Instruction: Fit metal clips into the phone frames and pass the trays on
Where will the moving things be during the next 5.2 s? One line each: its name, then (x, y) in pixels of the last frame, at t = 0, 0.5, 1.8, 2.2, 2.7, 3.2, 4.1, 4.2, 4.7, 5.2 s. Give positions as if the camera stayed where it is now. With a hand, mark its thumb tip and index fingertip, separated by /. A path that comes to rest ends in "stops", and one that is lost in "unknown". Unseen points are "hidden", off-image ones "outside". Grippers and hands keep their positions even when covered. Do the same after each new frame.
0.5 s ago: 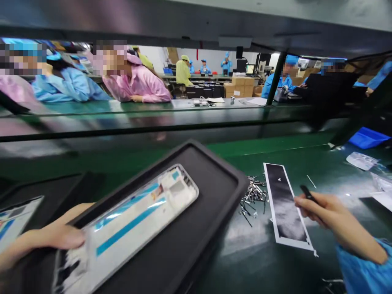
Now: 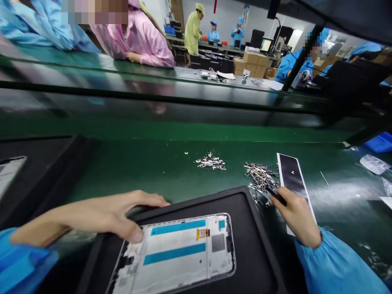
black tray with phone frame: (181, 249) (240, 205) stops
black tweezers: (276, 196) (279, 182) (296, 197) (305, 206) (304, 211) (324, 233) (364, 259) (363, 260) (365, 258) (365, 261)
thin metal clip: hidden hidden (276, 193) (274, 196) (274, 200) (291, 223) (301, 234) (301, 234) (302, 240) (301, 237)
left hand: (155, 216)/(165, 207) (272, 198)/(262, 202) (277, 189)/(275, 198) (279, 186)/(280, 196) (283, 189)/(280, 198) (288, 213)/(289, 210) (295, 262)/(300, 250) (297, 262)/(301, 250) (303, 262)/(302, 252) (303, 258)/(301, 248)
right hand: (270, 196)/(275, 204) (273, 183)/(274, 189) (275, 200)/(278, 208) (279, 204)/(276, 208) (277, 210)/(275, 212) (293, 226)/(299, 241) (345, 251)/(342, 247) (342, 251)/(339, 247) stops

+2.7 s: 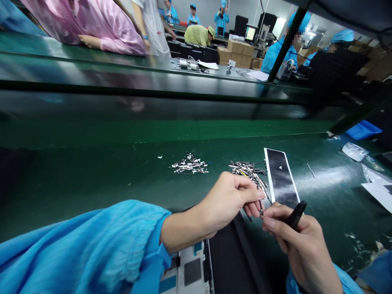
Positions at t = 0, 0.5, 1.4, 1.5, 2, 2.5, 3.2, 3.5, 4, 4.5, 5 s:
black tweezers: (294, 217) (316, 243) (353, 255) (352, 256) (354, 252) (353, 255) (354, 258) (351, 253) (341, 238) (345, 243) (349, 264)
thin metal clip: (261, 208) (280, 233) (291, 234) (291, 234) (292, 240) (292, 237) (292, 237) (293, 235) (287, 239) stops
left hand: (270, 194)/(267, 207) (277, 224)/(278, 218) (286, 266)/(291, 251) (288, 265)/(292, 251) (294, 265)/(292, 253) (294, 261)/(291, 249) (285, 264)/(292, 251) (290, 261)/(294, 249) (282, 268)/(288, 255) (291, 263)/(290, 252) (286, 265)/(291, 254)
right hand: (264, 219)/(262, 220) (283, 237)/(289, 254) (335, 249)/(332, 244) (332, 249)/(328, 243) (332, 243)/(331, 241) (330, 245)/(329, 244) (333, 247)/(335, 248) (331, 245)/(331, 244) (322, 234)/(320, 240) (325, 238)/(323, 241) (326, 251)/(325, 251)

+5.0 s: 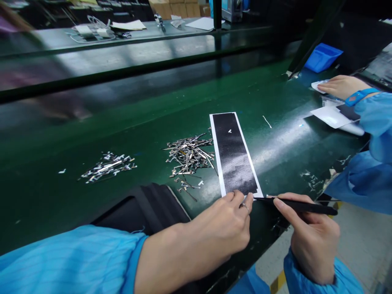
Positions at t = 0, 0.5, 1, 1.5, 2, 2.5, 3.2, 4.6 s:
black tweezers: (297, 205) (299, 204) (318, 226) (309, 224) (307, 224) (307, 224) (308, 226) hidden
thin metal clip: (243, 204) (244, 203) (244, 224) (241, 226) (242, 227) (242, 227) (242, 230) hidden
left hand: (238, 229)/(247, 214) (236, 234)/(246, 215) (242, 227)/(248, 238) (238, 232)/(246, 238) (241, 231)/(247, 237) (239, 232)/(245, 238) (248, 233)/(246, 243) unknown
right hand: (277, 200)/(277, 200) (283, 199)/(284, 199) (294, 223)/(298, 217) (283, 224)/(285, 217) stops

